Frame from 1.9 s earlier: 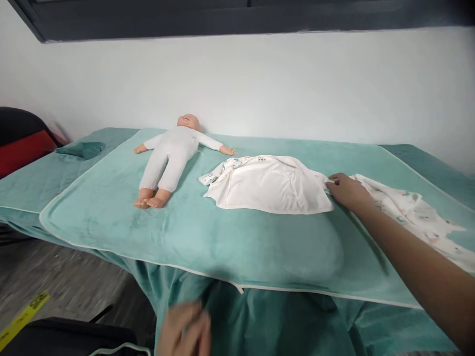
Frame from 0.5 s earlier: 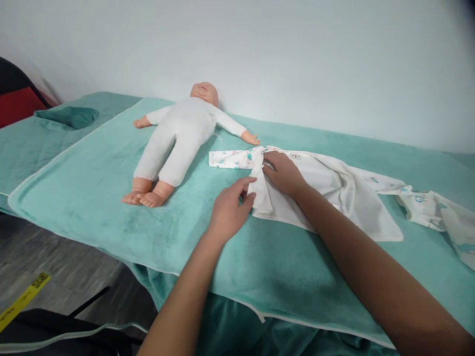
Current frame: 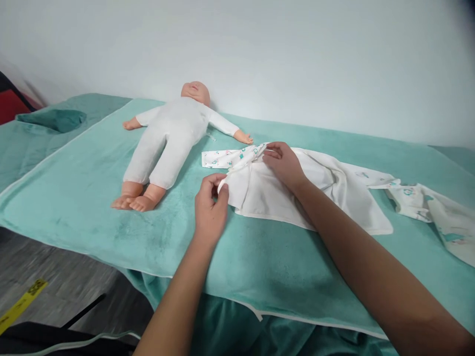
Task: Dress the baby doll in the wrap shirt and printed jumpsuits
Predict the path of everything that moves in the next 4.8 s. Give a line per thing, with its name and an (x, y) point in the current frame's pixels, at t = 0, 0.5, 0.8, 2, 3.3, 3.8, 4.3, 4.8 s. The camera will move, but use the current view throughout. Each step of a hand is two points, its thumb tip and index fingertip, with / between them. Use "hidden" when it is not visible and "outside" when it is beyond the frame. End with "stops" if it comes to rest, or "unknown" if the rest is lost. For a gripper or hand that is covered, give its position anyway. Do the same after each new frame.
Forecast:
left hand: (225, 187)/(227, 179) (228, 190)/(231, 183) (222, 190)/(228, 184) (226, 193)/(236, 191) stops
right hand: (265, 159)/(266, 148) (265, 155)/(261, 141) (248, 172)/(244, 148) (355, 161)/(344, 161) (347, 185)/(344, 156) (357, 178)/(356, 170) (371, 207)/(370, 201) (384, 225)/(387, 211)

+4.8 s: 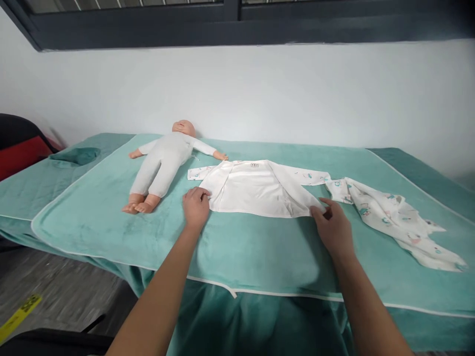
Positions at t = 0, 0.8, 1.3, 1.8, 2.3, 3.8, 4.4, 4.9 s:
right hand: (313, 208)/(319, 199) (253, 216)/(251, 218) (224, 212)/(227, 214) (221, 218)/(223, 222) (234, 181)/(231, 179) (259, 206)/(260, 191) (297, 221)/(288, 219) (256, 194)/(255, 192)

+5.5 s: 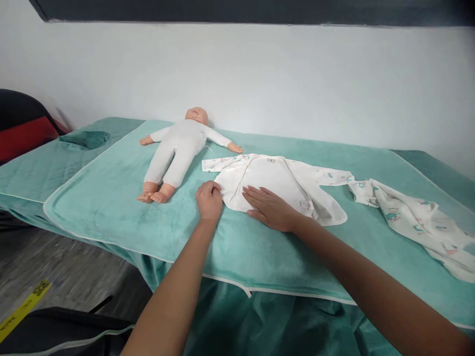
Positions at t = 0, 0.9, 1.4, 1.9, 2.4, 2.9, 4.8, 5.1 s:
baby doll: (183, 140) (183, 140) (179, 141) (180, 133) (273, 162) (279, 178) (280, 172) (280, 172)
white printed wrap shirt: (269, 184) (270, 187) (262, 195) (262, 195) (262, 195) (262, 195) (251, 185) (247, 188)
left hand: (214, 192)/(220, 192) (207, 195)/(215, 196) (167, 191)/(161, 180) (169, 194)/(167, 186) (276, 258)/(265, 233) (275, 253)/(266, 225) (263, 149)/(260, 151) (262, 159)/(257, 166)
right hand: (248, 213)/(242, 196) (227, 193)/(229, 200) (198, 126)/(206, 132) (198, 115)/(202, 123) (276, 124)/(270, 131) (281, 137)/(284, 133) unknown

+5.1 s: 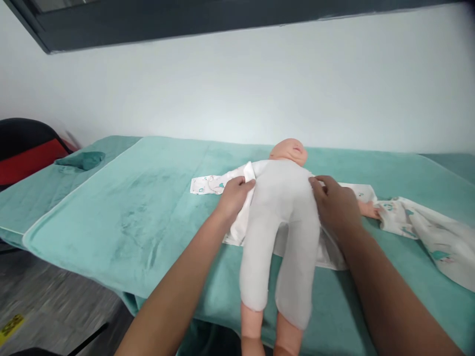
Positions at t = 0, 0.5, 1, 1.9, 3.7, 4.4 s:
white printed wrap shirt: (243, 213) (261, 196) (249, 190) (255, 209) (315, 207) (271, 197)
left hand: (258, 181)/(251, 189) (277, 170)/(275, 173) (241, 227)/(243, 216) (272, 166)/(268, 164) (311, 179)/(308, 165) (262, 163)/(267, 162)
right hand: (314, 181)/(313, 183) (301, 185)/(298, 174) (301, 186)/(304, 187) (308, 193)/(301, 187) (354, 170)/(335, 168) (336, 205)/(306, 186)

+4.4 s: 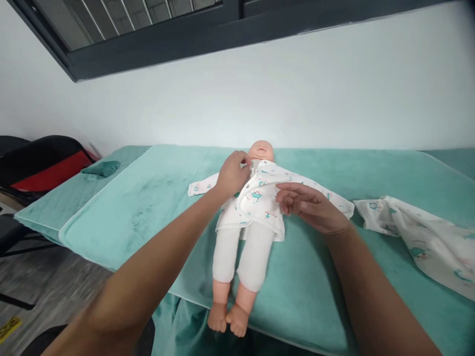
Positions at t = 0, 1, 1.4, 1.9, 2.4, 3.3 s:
baby doll: (252, 203) (252, 203) (252, 203) (252, 203) (257, 190) (251, 205)
white printed wrap shirt: (256, 198) (244, 201) (243, 201) (242, 203) (249, 181) (257, 187)
left hand: (246, 168)/(250, 167) (221, 207)/(225, 203) (217, 191)/(217, 188) (217, 188)/(219, 190) (237, 178)/(236, 169) (226, 254)/(230, 244)
right hand: (297, 204)/(278, 188) (296, 187)/(294, 198) (273, 232)/(285, 246) (295, 214)/(294, 218) (280, 173)/(287, 171) unknown

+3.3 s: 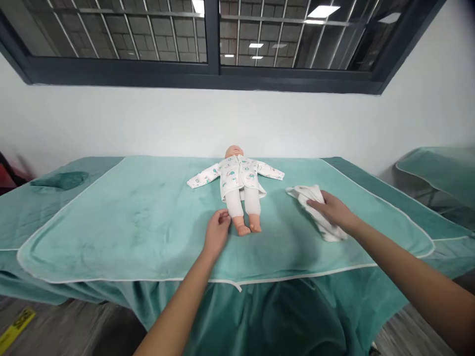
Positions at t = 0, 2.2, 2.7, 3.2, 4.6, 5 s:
left hand: (232, 215)/(233, 211) (234, 230)/(233, 222) (235, 230)/(233, 224) (263, 233)/(262, 207) (275, 218)/(256, 204) (265, 175)/(258, 178)

